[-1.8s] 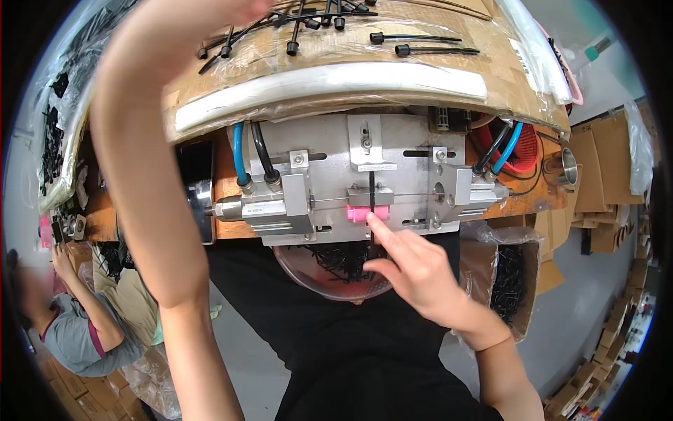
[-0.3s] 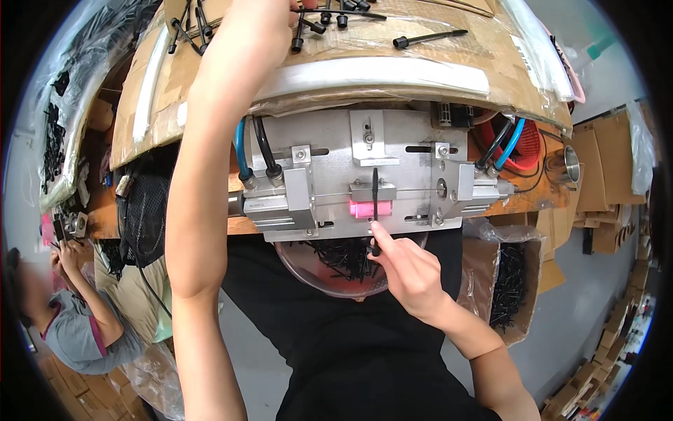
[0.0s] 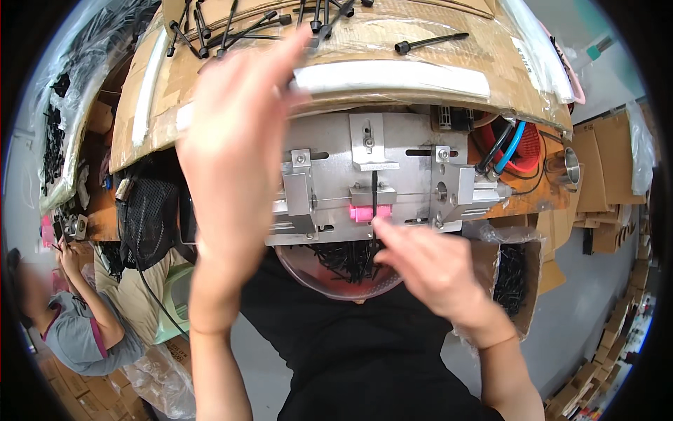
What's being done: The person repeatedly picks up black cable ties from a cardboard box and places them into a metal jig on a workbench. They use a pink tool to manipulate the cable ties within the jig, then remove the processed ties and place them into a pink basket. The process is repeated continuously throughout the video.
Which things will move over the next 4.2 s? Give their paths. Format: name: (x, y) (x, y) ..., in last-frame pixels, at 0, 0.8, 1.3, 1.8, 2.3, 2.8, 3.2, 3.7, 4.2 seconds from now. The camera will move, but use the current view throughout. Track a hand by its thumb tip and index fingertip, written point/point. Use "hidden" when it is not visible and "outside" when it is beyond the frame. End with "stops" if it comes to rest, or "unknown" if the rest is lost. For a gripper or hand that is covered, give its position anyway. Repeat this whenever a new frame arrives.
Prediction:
black cable tie: (431, 42) (410, 203) (375, 208) hidden hidden hidden hidden hidden hidden
black cable tie: (321, 37) (373, 211) hidden hidden hidden hidden hidden hidden hidden
black cable tie: hidden (267, 41) (279, 67) (371, 202) hidden hidden hidden hidden hidden
black cable tie: hidden hidden hidden hidden hidden (292, 17) (370, 204) (378, 206) hidden
black cable tie: hidden hidden hidden hidden outside outside (531, 58) (427, 202) (374, 209)
left hand: (288, 94)/(303, 33) (350, 167)/(335, 105) (311, 153)/(310, 136) (359, 261)/(373, 213) (313, 34)/(319, 12) (272, 42)/(270, 22) (359, 261)/(371, 214) (309, 173)/(327, 124) (253, 67)/(261, 56)
right hand: (388, 251)/(378, 214) (400, 258)/(405, 228) (375, 259)/(380, 216) (421, 251)/(440, 210) outside outside (584, 112)/(553, 75) (404, 256)/(414, 221) (371, 257)/(368, 214)

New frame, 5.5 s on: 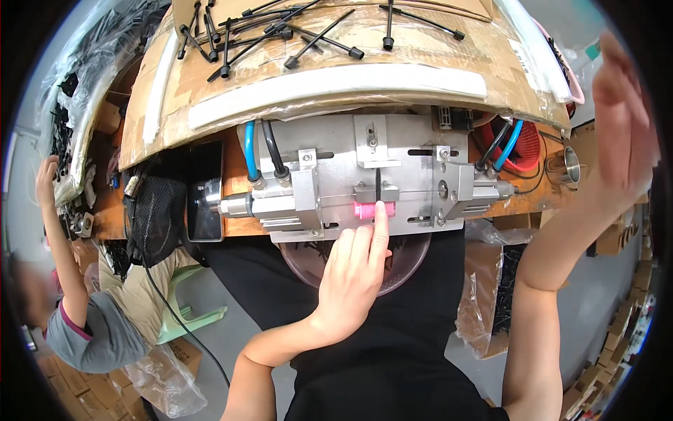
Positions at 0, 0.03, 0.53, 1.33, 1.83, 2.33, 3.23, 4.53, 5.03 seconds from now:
black cable tie: (423, 19) (423, 19) (423, 19) (423, 19) (423, 19) (423, 19) (468, 20) hidden hidden
black cable tie: (328, 41) (328, 41) (328, 41) (328, 41) (328, 41) (357, 51) (381, 200) hidden hidden
black cable tie: (319, 38) (319, 38) (319, 38) (381, 205) (383, 199) hidden hidden hidden hidden
black cable tie: (389, 21) (389, 21) (389, 21) (381, 29) (539, 42) (384, 212) hidden hidden hidden
left hand: (379, 247)/(382, 202) (378, 247)/(381, 201) (321, 111)/(332, 82) (383, 256)/(386, 217) (384, 250)/(387, 208) (372, 70)/(349, 54) (369, 256)/(382, 206) (194, 37)/(196, 14) (315, 32)/(317, 19)

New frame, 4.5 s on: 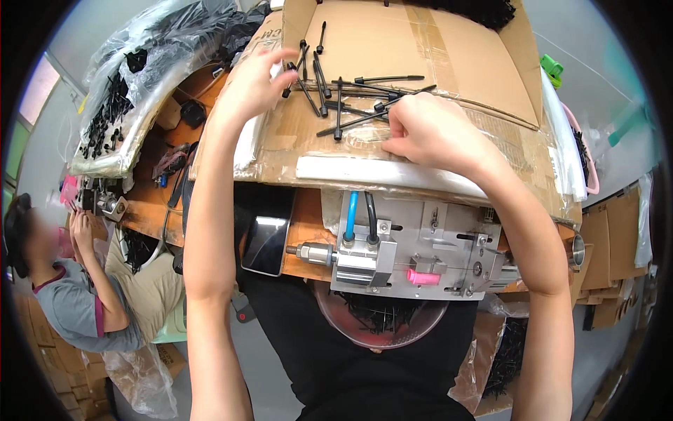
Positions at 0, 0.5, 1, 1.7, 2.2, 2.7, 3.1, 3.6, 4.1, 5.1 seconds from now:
black cable tie: hidden hidden hidden (374, 177) (419, 265) (423, 268) hidden hidden hidden hidden
black cable tie: hidden hidden (474, 133) (492, 130) (564, 171) (465, 273) (419, 274) hidden hidden hidden
black cable tie: hidden hidden hidden hidden hidden hidden hidden (410, 95) (383, 154) (415, 292)
black cable tie: hidden hidden (457, 135) (457, 135) (457, 135) (457, 135) (457, 135) (454, 131) (548, 158) (425, 278)
black cable tie: hidden hidden hidden hidden hidden hidden hidden hidden (447, 148) (461, 157)
left hand: (292, 77)/(298, 54) (405, 116)/(409, 104) (358, 75)/(380, 63) (351, 225)/(368, 204) (416, 311)/(426, 275) (412, 311)/(427, 273) (387, 315)/(399, 272) (392, 78)/(400, 76) (345, 226)/(375, 195) (463, 162)/(443, 142)
right hand: (394, 141)/(412, 137) (548, 145)/(556, 147) (514, 100)/(517, 92) (517, 159)/(518, 147) (576, 206)/(563, 178) (442, 308)/(465, 279) (410, 308)/(425, 275) (477, 130)/(470, 123) (550, 158)/(549, 132) (415, 313)/(423, 284)

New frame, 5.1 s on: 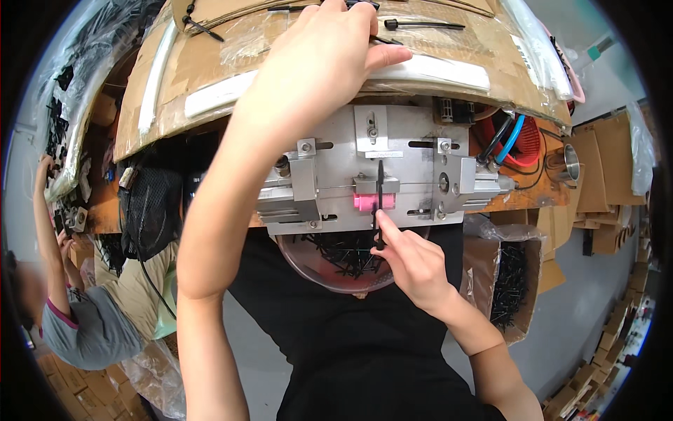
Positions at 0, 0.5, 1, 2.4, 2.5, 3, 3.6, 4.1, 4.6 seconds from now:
black cable tie: (381, 40) (306, 114) (387, 192) hidden hidden hidden hidden hidden hidden
black cable tie: (424, 24) (424, 24) (528, 56) hidden hidden hidden hidden hidden hidden
black cable tie: (333, 14) (333, 14) (333, 14) (379, 192) (379, 192) (379, 215) hidden hidden hidden
black cable tie: outside outside outside (489, 2) (499, 4) (395, 207) hidden hidden hidden
black cable tie: (204, 29) (204, 29) (204, 29) (204, 29) (204, 29) (204, 29) (202, 33) (260, 58) (383, 188)
black cable tie: hidden hidden (347, 25) (347, 25) (347, 25) (347, 25) (347, 25) (478, 16) (546, 111)
left hand: (389, 48)/(359, 33) (323, 202)/(333, 175) (371, 248)/(390, 201) (370, 249)/(380, 203) (367, 248)/(380, 202) (351, 251)/(353, 186) (184, 26)/(192, 11) (230, 133)/(245, 87) (367, 245)/(383, 196)
right hand: (382, 248)/(379, 212) (423, 101)/(425, 54) (523, 81)/(514, 42) outside (522, 28)/(503, 7) (387, 251)/(393, 212) (386, 58)/(377, 23) (492, 35)/(474, 27) (521, 172)/(540, 146)

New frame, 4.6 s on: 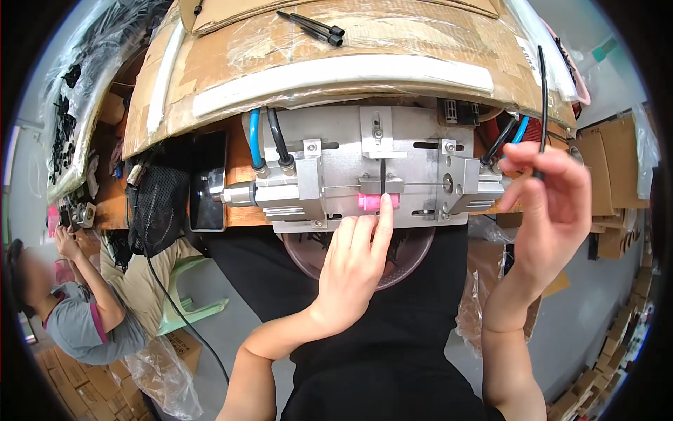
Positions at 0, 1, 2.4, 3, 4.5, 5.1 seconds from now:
black cable tie: (312, 26) (307, 25) (385, 209) hidden hidden hidden
left hand: (368, 245)/(384, 197) outside (339, 256)/(343, 194) (309, 233)/(311, 167) unknown
right hand: (520, 173)/(538, 146) (319, 42)/(332, 35) (385, 250)/(387, 212) (411, 48)/(415, 38) unknown

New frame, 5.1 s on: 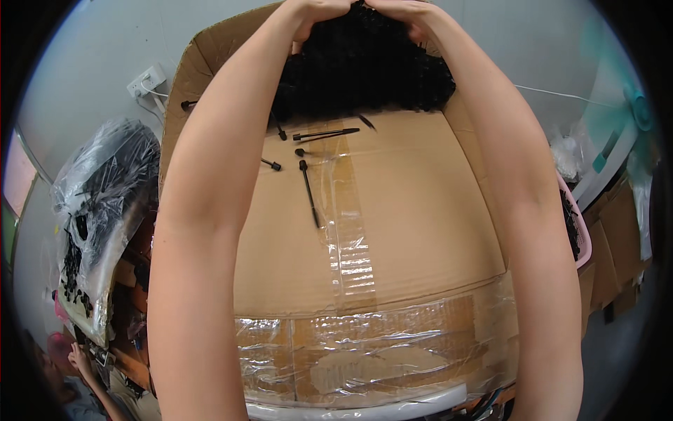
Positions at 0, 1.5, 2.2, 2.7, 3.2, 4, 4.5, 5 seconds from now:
bundle of black cable ties: (357, 58) (380, 196) (360, 274) (353, 276) (343, 270) stops
black cable tie: hidden hidden (483, 236) (483, 236) (478, 195) (605, 351) (465, 417) outside
left hand: outside/(327, 20) (382, 166)/(324, 96) (342, 271)/(311, 202) (360, 271)/(341, 201) (268, 366)/(273, 353) outside outside outside
right hand: outside/(387, 20) (414, 119)/(367, 91) (393, 239)/(375, 190) (379, 242)/(379, 194) (493, 217)/(501, 214) unknown

